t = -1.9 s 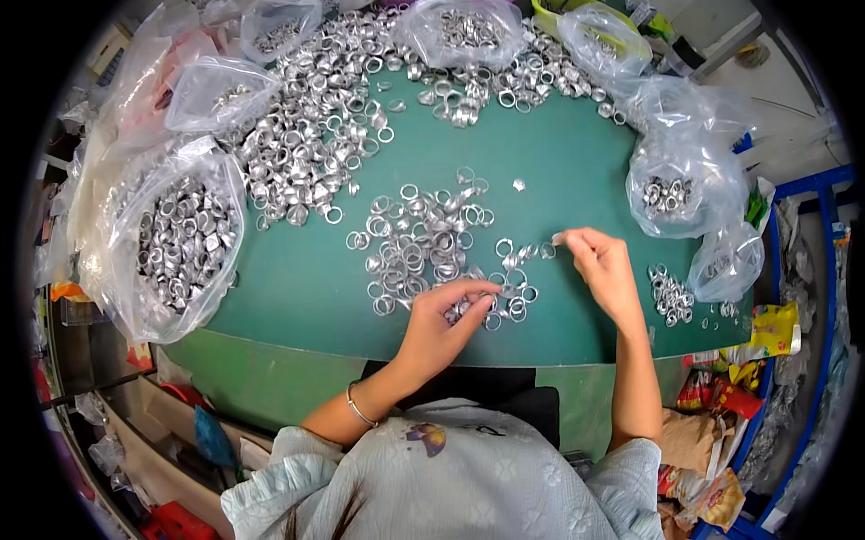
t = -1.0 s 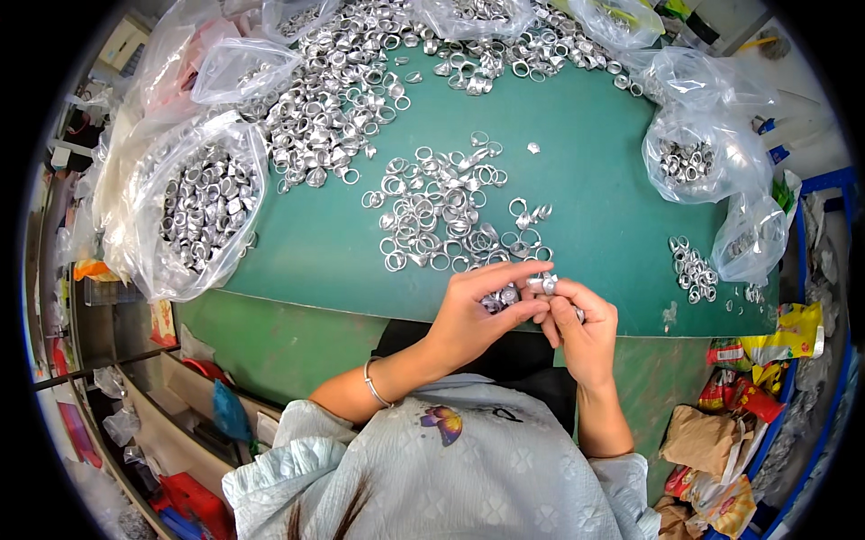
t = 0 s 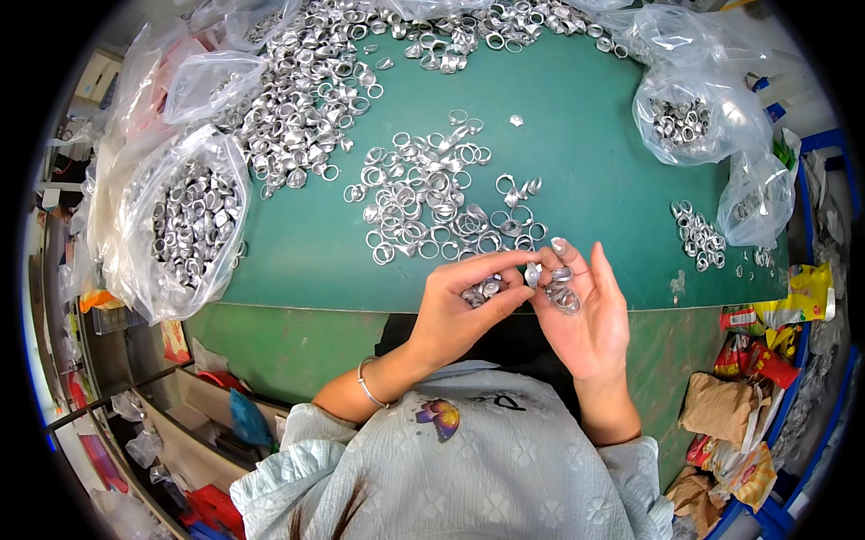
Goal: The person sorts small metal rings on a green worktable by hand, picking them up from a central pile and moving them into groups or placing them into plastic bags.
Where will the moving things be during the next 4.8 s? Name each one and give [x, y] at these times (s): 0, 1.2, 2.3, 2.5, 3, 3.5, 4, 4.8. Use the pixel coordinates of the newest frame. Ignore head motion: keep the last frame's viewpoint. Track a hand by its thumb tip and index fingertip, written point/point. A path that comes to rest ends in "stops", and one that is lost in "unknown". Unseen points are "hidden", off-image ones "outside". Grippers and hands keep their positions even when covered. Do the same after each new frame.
handful of silver rings: [482, 290] [491, 286] [484, 281] [478, 270] [484, 287] [487, 299] [472, 301] [475, 283]
small handful of silver rings: [562, 293] hidden hidden [579, 200] [566, 272] [578, 290] [563, 297] [541, 308]
silver ring: hidden [525, 168] [524, 168] [532, 185] [529, 266] [534, 280] [492, 268] hidden
silver ring: [512, 197] [512, 197] [512, 197] [512, 197] [512, 197] [512, 197] [513, 198] [516, 265]
left hand: [521, 293]/[531, 255] [521, 281]/[531, 246] [519, 276]/[526, 254] [510, 266]/[515, 237] [521, 284]/[528, 246] [526, 298]/[536, 258] [490, 264]/[515, 256] [509, 285]/[516, 243]
right hand: [602, 245]/[564, 243] [553, 187]/[556, 178] [538, 173]/[538, 165] [541, 191]/[540, 185] [539, 272]/[534, 264] [536, 285]/[537, 279] [522, 201]/[536, 195] [532, 260]/[510, 270]

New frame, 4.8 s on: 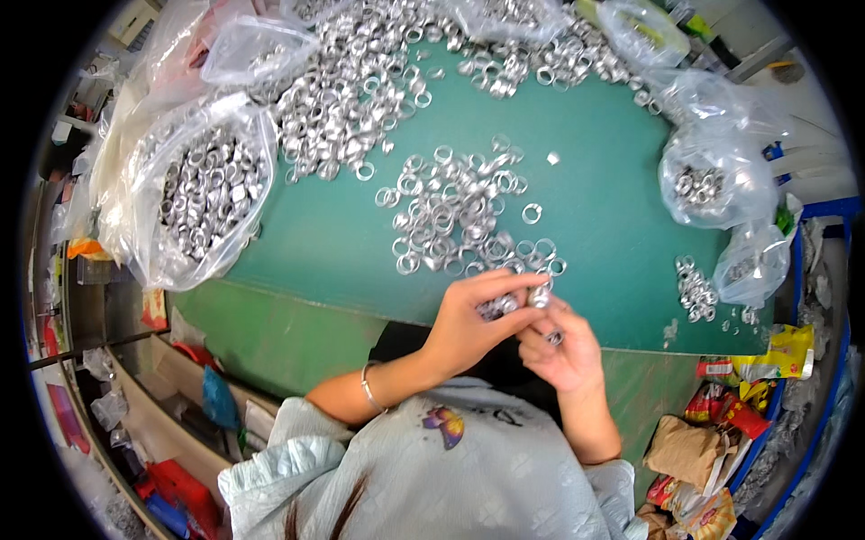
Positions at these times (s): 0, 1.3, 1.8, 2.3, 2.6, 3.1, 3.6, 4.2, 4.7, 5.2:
handful of silver rings: [497, 306] [475, 266] [466, 258] [479, 235] [473, 262] [444, 273] [265, 220] hidden hidden [429, 274]
small handful of silver rings: [554, 337] hidden hidden [604, 196] [564, 264] [559, 284] [603, 284] [596, 282] [596, 277] [594, 287]
silver ring: hidden hidden hidden [586, 150] [538, 240] [504, 247] hidden hidden hidden hidden
left hand: [529, 313]/[542, 275] [512, 271]/[518, 256] [503, 261]/[509, 246] [530, 241]/[519, 195] [532, 265]/[521, 225] [465, 257]/[457, 243] [273, 197]/[267, 193] [260, 177]/[260, 181] [237, 53]/[236, 40] [470, 275]/[474, 286]
right hand: [552, 293]/[530, 299] [655, 39]/[654, 42] [660, 38]/[660, 42] [588, 149]/[565, 145] [544, 231]/[525, 225] [535, 248]/[519, 238] [592, 244]/[577, 239] [585, 242]/[575, 241] [590, 242]/[581, 236] [548, 221]/[555, 206]

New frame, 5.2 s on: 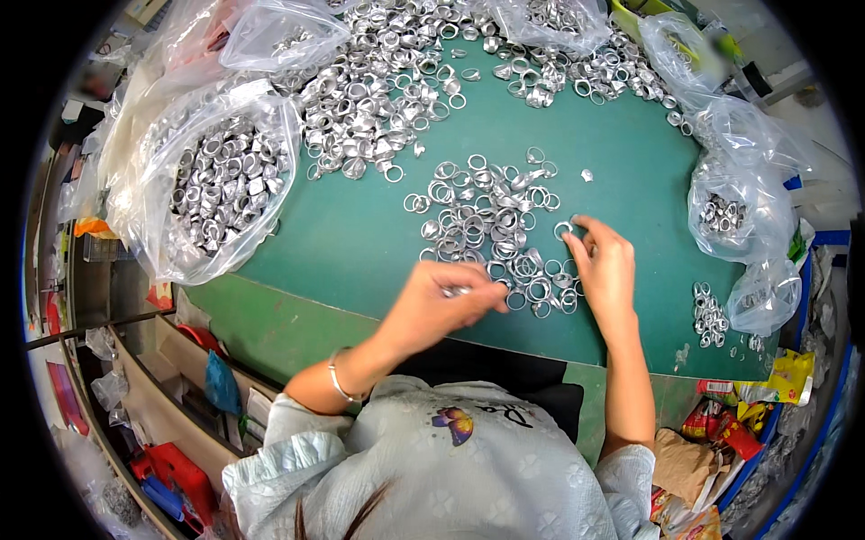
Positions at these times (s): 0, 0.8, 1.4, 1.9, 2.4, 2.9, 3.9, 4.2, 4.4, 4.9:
handful of silver rings: [456, 290] [519, 320] [509, 339] [521, 328] [516, 341] [501, 327] [498, 303] [518, 314] [516, 316] [504, 317]
small handful of silver rings: [614, 309] [609, 329] [602, 311] [605, 354] [598, 360] [601, 320] [601, 244] [584, 312] [592, 318] [611, 247]
silver ring: [564, 231] [567, 312] hidden hidden hidden hidden hidden hidden hidden hidden
silver ring: hidden hidden hidden [570, 327] [567, 342] [678, 142] hidden hidden hidden hidden
silver ring: hidden hidden hidden hidden hidden hidden [565, 231] [553, 301] [560, 305] [529, 291]
left hand: [497, 295]/[499, 305] [551, 331]/[564, 301] [535, 341]/[547, 324] [555, 333]/[566, 327] [549, 345]/[563, 336] [535, 331]/[545, 327] [532, 312]/[542, 285] [553, 318]/[560, 280] [553, 322]/[564, 289] [532, 298]/[552, 279]
right hand: [573, 238]/[581, 224] [579, 314]/[580, 296] [586, 301]/[597, 280] [570, 339]/[589, 311] [560, 354]/[575, 327] [689, 153]/[682, 163] [567, 237]/[568, 243] [568, 299]/[564, 299] [568, 314]/[567, 309] [582, 231]/[579, 225]

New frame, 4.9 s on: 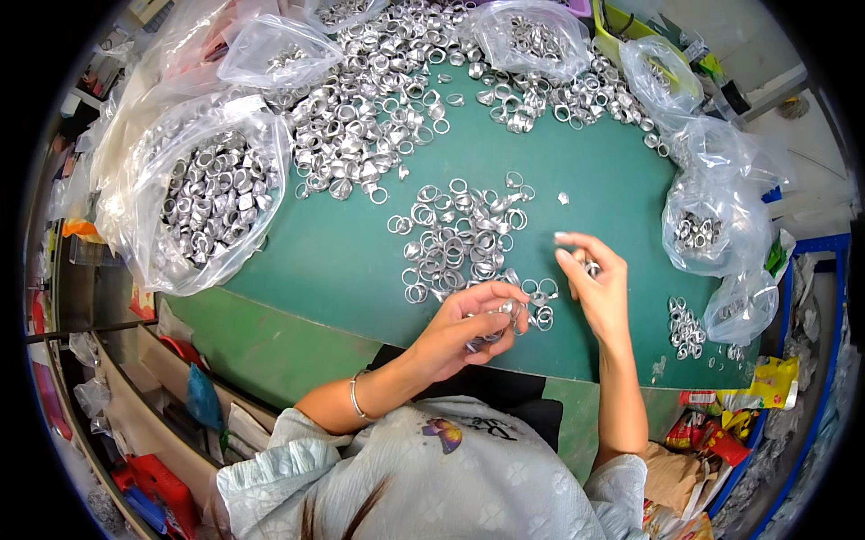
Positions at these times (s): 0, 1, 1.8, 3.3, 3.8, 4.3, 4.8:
handful of silver rings: [485, 333] [490, 310] [499, 319] hidden hidden [529, 387] [556, 344]
small handful of silver rings: [589, 267] [548, 319] [552, 337] [502, 353] [577, 379] [556, 386] [569, 363]
left hand: [512, 316]/[532, 298] [528, 313]/[540, 281] [535, 325]/[548, 298] outside outside [553, 410]/[554, 377] [559, 362]/[567, 338]
right hand: [562, 253]/[558, 247] [571, 290]/[539, 276] [554, 309]/[530, 304] [509, 322]/[474, 325] [593, 354]/[574, 350] [575, 352]/[542, 357] [582, 330]/[555, 325]

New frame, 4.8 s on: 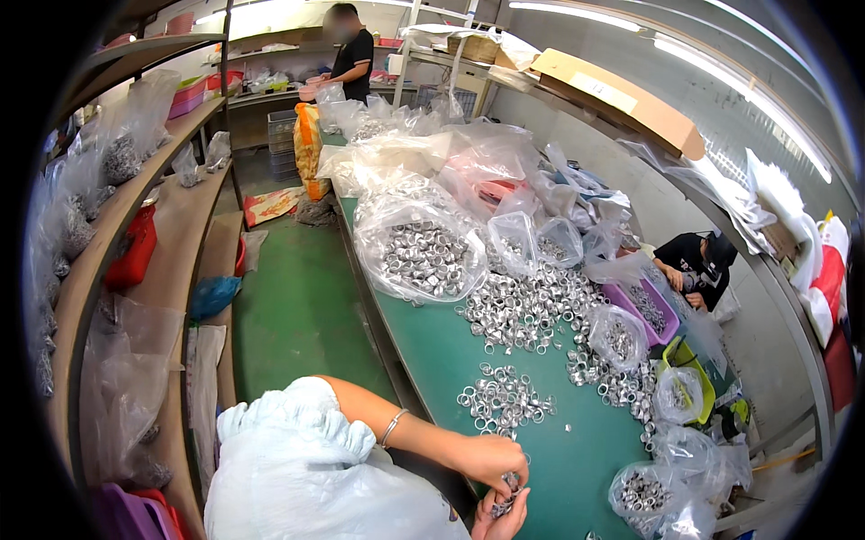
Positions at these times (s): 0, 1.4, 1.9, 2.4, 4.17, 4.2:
handful of silver rings: [510, 481] [505, 434] [502, 426] stops
small handful of silver rings: [501, 508] [535, 465] [519, 463] [523, 462] [536, 456] [536, 457]
silver ring: hidden [533, 450] [527, 439] [521, 434] hidden hidden
left hand: [503, 491]/[517, 484] [518, 449]/[536, 439] [516, 444]/[530, 434] stops
right hand: [527, 490]/[512, 478] [522, 454]/[533, 442] [535, 450]/[529, 436] [562, 469]/[539, 438] [522, 445]/[521, 438] [521, 447]/[520, 438]

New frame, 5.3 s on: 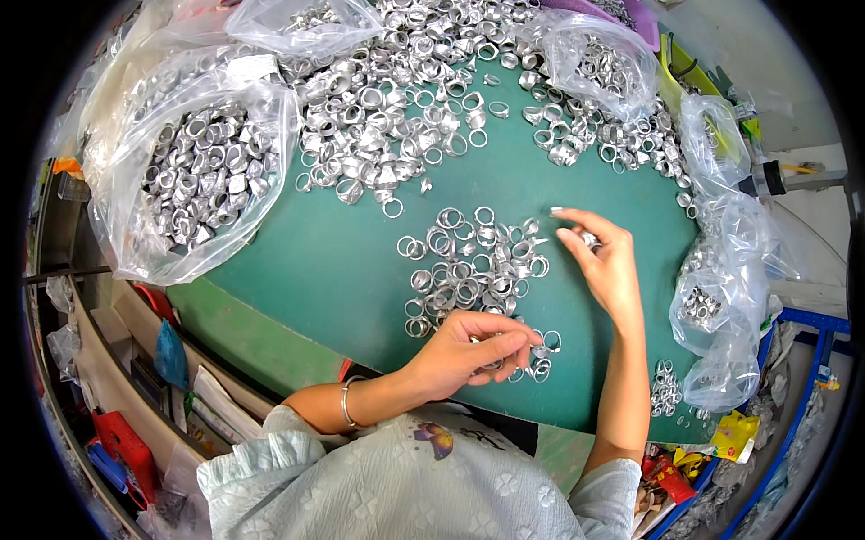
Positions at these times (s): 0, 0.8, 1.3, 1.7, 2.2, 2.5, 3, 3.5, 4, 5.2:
handful of silver rings: [492, 354] [469, 342] [494, 360] [489, 381] [501, 348] [503, 375] [487, 379] [511, 334] [564, 284] [537, 279]
small handful of silver rings: [589, 240] [585, 246] [581, 368] [570, 256] [565, 385] [547, 407] [558, 267] [582, 352] [622, 322] [602, 331]
silver ring: hidden hidden hidden hidden [563, 345] [535, 374] hidden hidden hidden hidden
silver ring: hidden hidden hidden hidden hidden hidden [540, 256] [554, 336] [601, 293] [566, 276]
left hand: [518, 336]/[537, 343] [510, 344]/[525, 331] [534, 375]/[544, 342] [511, 356]/[534, 349] [529, 356]/[543, 326] [538, 392]/[552, 357] [507, 352]/[518, 371] [540, 336]/[550, 322] [595, 316]/[605, 278] [568, 296]/[577, 268]
right hand: [559, 237]/[558, 215] [568, 243]/[570, 233] [555, 346]/[565, 329] [554, 246]/[563, 231] [580, 343]/[560, 344] [553, 365]/[530, 370] [546, 260]/[556, 251] [561, 334]/[566, 314] [605, 290]/[620, 278] [573, 324]/[575, 316]

